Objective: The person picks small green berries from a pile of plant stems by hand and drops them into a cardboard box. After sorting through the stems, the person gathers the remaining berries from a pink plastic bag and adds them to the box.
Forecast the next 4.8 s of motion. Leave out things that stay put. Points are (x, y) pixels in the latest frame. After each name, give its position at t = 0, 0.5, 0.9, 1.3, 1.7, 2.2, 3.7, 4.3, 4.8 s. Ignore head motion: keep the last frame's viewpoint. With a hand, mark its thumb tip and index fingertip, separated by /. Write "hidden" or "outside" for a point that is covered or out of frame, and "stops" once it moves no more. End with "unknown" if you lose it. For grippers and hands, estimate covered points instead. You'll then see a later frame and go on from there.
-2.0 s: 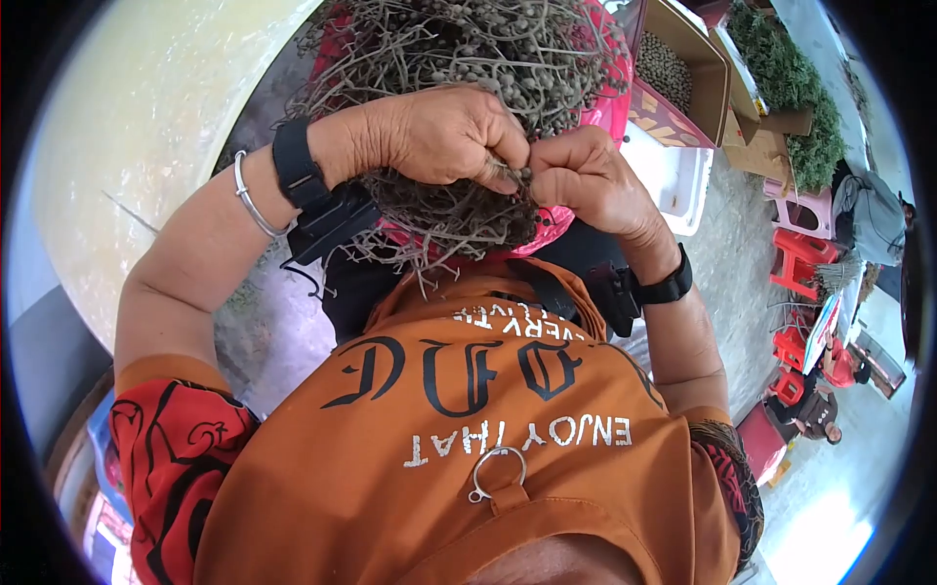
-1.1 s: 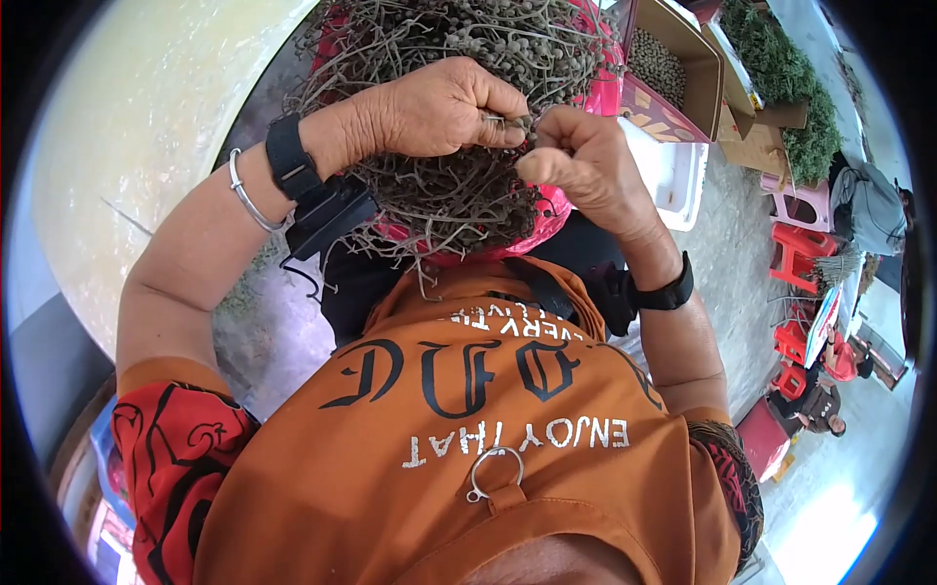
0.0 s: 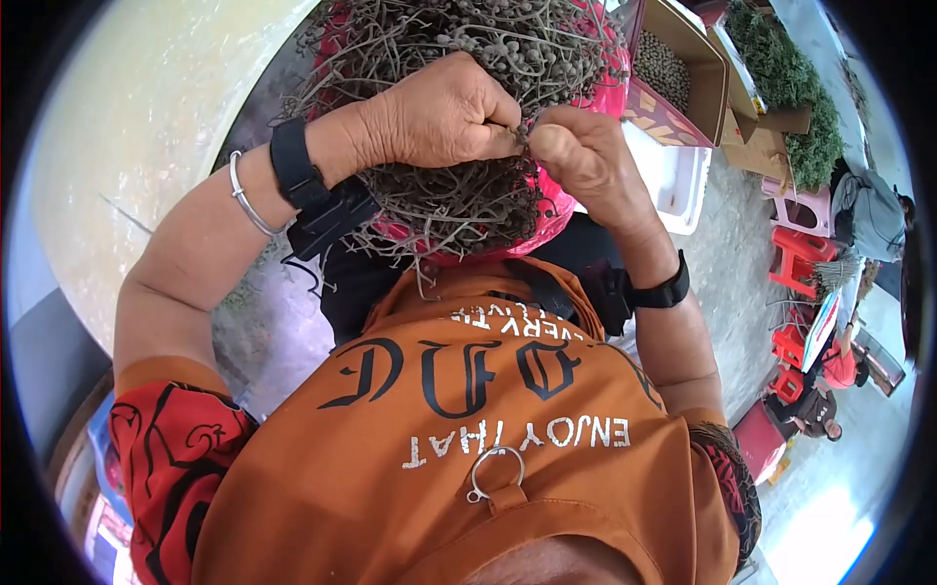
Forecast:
thin stem sprig with berries: (523, 135) (524, 130) (515, 135) (525, 131) (496, 131) (513, 153) (537, 116) (550, 122) (516, 134)
left hand: (516, 149)/(479, 132) (517, 143)/(492, 127) (509, 143)/(494, 131) (511, 145)/(495, 132) (508, 143)/(483, 125) (505, 166)/(495, 150) (519, 153)/(502, 133) (533, 140)/(531, 126) (517, 163)/(532, 146)
right hand: (532, 127)/(535, 150) (507, 152)/(528, 150) (509, 134)/(522, 153) (568, 128)/(563, 144) (496, 134)/(520, 149) (527, 161)/(536, 172) (541, 130)/(548, 114) (561, 137)/(573, 128) (541, 146)/(547, 139)

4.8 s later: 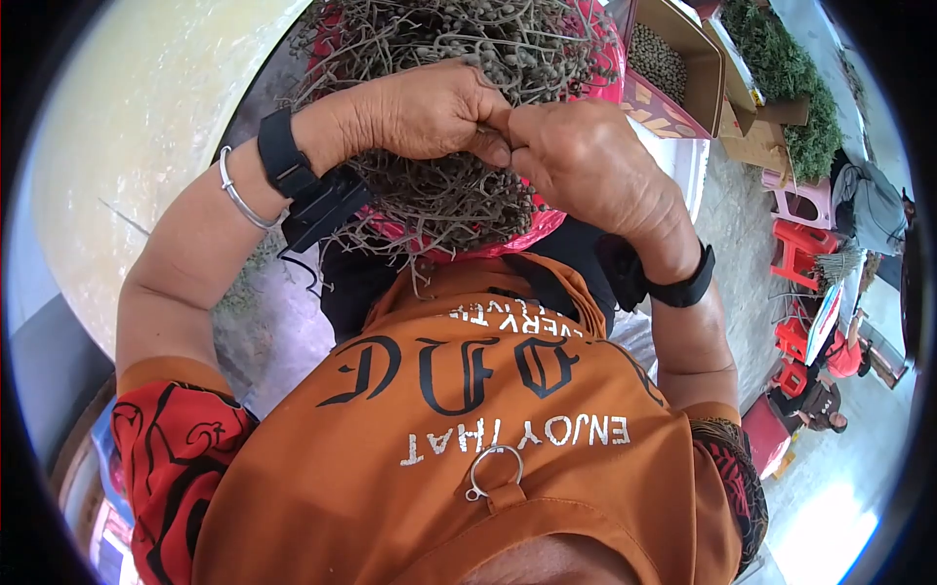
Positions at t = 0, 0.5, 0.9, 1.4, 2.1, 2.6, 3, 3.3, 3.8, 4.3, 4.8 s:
thin stem sprig with berries: (498, 135) (508, 129) (513, 132) (522, 131) (515, 157) (519, 146) hidden hidden hidden hidden hidden
handful of small green berries: hidden hidden hidden hidden hidden hidden (605, 116) (602, 106) (579, 109) (550, 116) (576, 130)
left hand: (500, 164)/(515, 145) (508, 128)/(499, 131) (510, 98)/(503, 114) (497, 139)/(504, 131) (502, 184)/(501, 170) (501, 163)/(490, 149) (502, 173)/(501, 147) (516, 169)/(528, 128) (531, 152)/(543, 111) (525, 139)/(520, 131) (530, 119)/(519, 123)
right hand: (523, 146)/(528, 138) (601, 154)/(602, 159) (525, 170)/(547, 154) (540, 141)/(559, 132) (514, 157)/(525, 156) (638, 90)/(636, 108) (648, 86)/(616, 69) (651, 83)/(612, 56) (624, 79)/(586, 53) (574, 80)/(538, 62) (619, 97)/(574, 89)

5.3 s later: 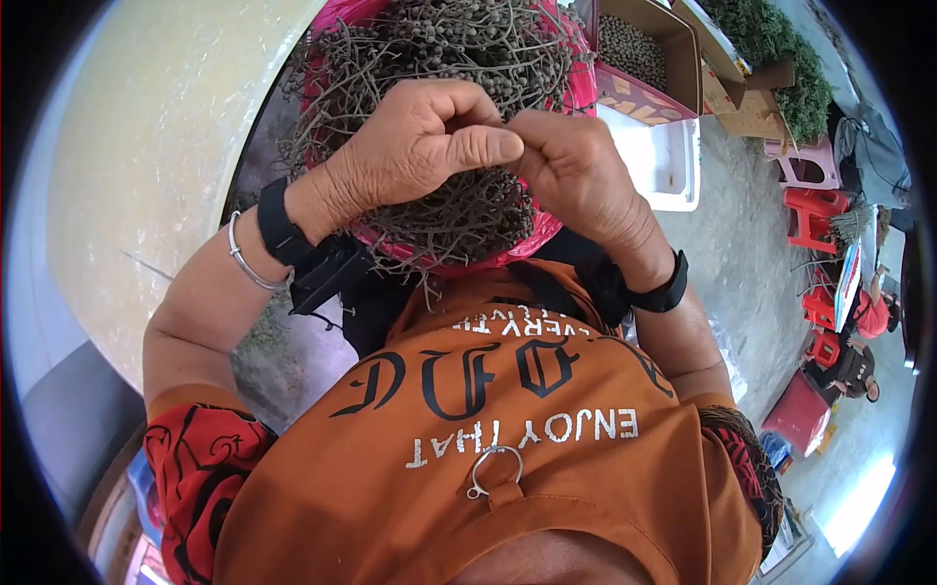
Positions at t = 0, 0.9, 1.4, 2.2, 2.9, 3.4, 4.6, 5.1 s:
thin stem sprig with berries: hidden hidden hidden hidden (495, 153) (505, 180) (491, 171) (499, 155)
left hand: (501, 141)/(487, 140) (505, 210)/(495, 224) (499, 183)/(473, 195) (465, 119)/(438, 121) (494, 180)/(497, 165) (499, 198)/(499, 200) (482, 183)/(485, 188) (495, 157)/(496, 159)
right hand: (499, 146)/(520, 151) (504, 213)/(525, 202) (572, 115)/(589, 121) (615, 153)/(604, 147) (500, 150)/(518, 146) (530, 168)/(539, 153) (578, 136)/(599, 147) (489, 174)/(508, 179)

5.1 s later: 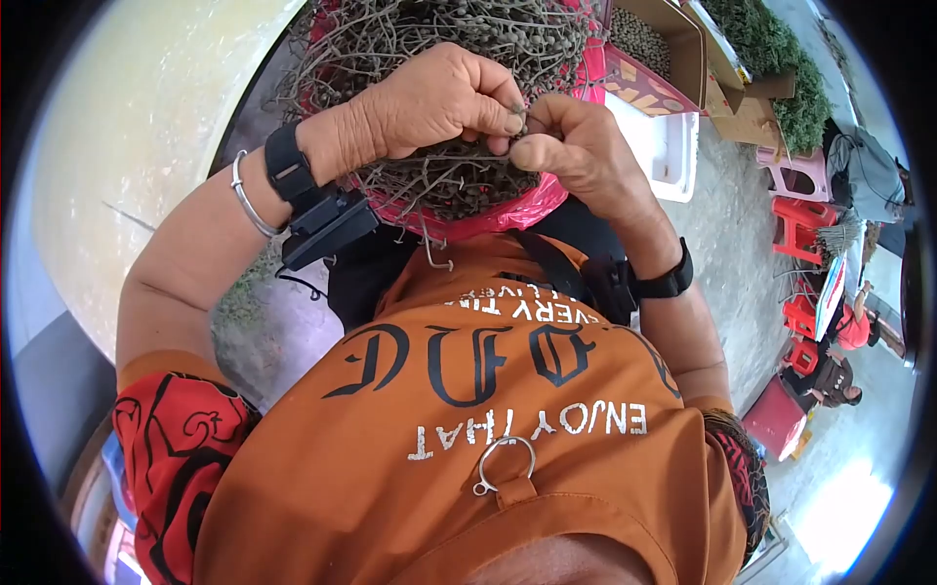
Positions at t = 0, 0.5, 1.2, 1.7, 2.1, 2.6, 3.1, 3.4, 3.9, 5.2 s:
thin stem sprig with berries: (521, 120) (518, 127) (512, 120) (514, 127) (525, 145) (516, 140) (505, 135) (508, 108) (513, 113) hidden
left hand: (517, 121)/(518, 124) (513, 132)/(505, 136) (506, 139)/(493, 141) (507, 147)/(490, 152) (510, 166)/(495, 166) (507, 157)/(489, 151) (505, 129)/(503, 134) (500, 94)/(504, 99) (527, 93)/(519, 104) (492, 130)/(483, 122)
right hand: (512, 136)/(527, 146) (498, 145)/(521, 137) (493, 152)/(524, 140) (499, 152)/(527, 144) (555, 136)/(557, 151) (493, 151)/(507, 157) (542, 123)/(539, 140) (618, 94)/(606, 97) (516, 148)/(522, 140) (616, 147)/(598, 169)

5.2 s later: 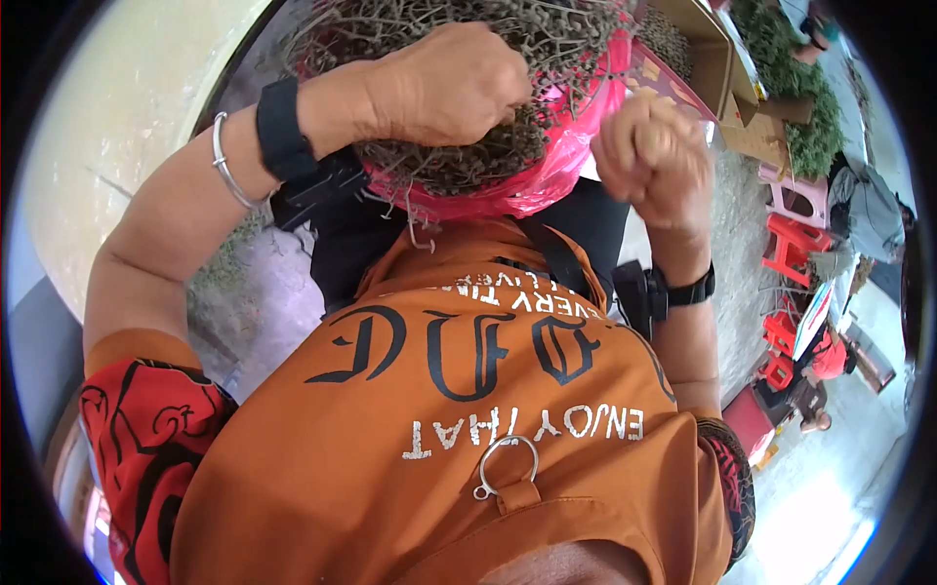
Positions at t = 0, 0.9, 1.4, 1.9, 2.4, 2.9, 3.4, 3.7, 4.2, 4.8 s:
thin stem sprig with berries: hidden (520, 117) (514, 131) (520, 107) (525, 85) (537, 97) (551, 104) (544, 106) (530, 145) (537, 120)
left hand: (505, 110)/(496, 100) (502, 135)/(506, 118) (520, 160)/(519, 135) (490, 128)/(482, 110) (556, 56)/(541, 80) (538, 124)/(533, 113) (541, 132)/(539, 134) (539, 129)/(533, 134) (509, 160)/(480, 150) (514, 145)/(494, 144)
right hand: (641, 152)/(616, 169) (520, 144)/(527, 127) (521, 146)/(529, 140) (607, 151)/(604, 159) (521, 126)/(533, 116) (543, 109)/(541, 106) (547, 127)/(553, 118) (512, 143)/(537, 120) (532, 159)/(542, 164) (563, 121)/(556, 127)

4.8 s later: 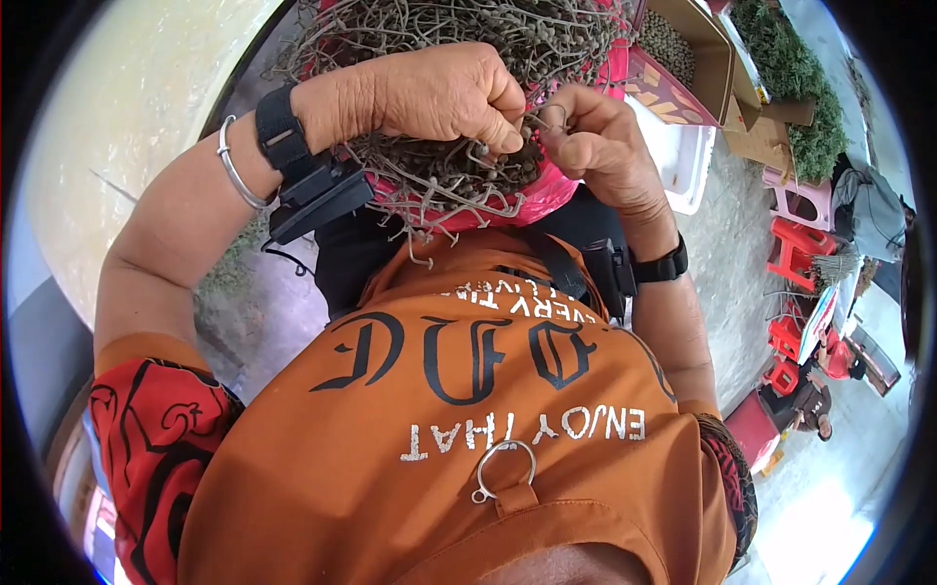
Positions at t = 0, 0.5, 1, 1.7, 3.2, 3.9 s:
thin stem sprig with berries: (536, 126) (525, 141) (526, 110) (527, 92) (512, 138) (498, 115)
left hand: (512, 151)/(493, 151) (499, 164)/(482, 154) (510, 121)/(502, 129) (527, 135)/(523, 130) (492, 148)/(502, 133) (477, 141)/(481, 137)
right hand: (561, 127)/(555, 132) (519, 150)/(529, 158) (543, 156)/(569, 148) (531, 94)/(538, 104) (513, 148)/(521, 153) (550, 114)/(545, 123)

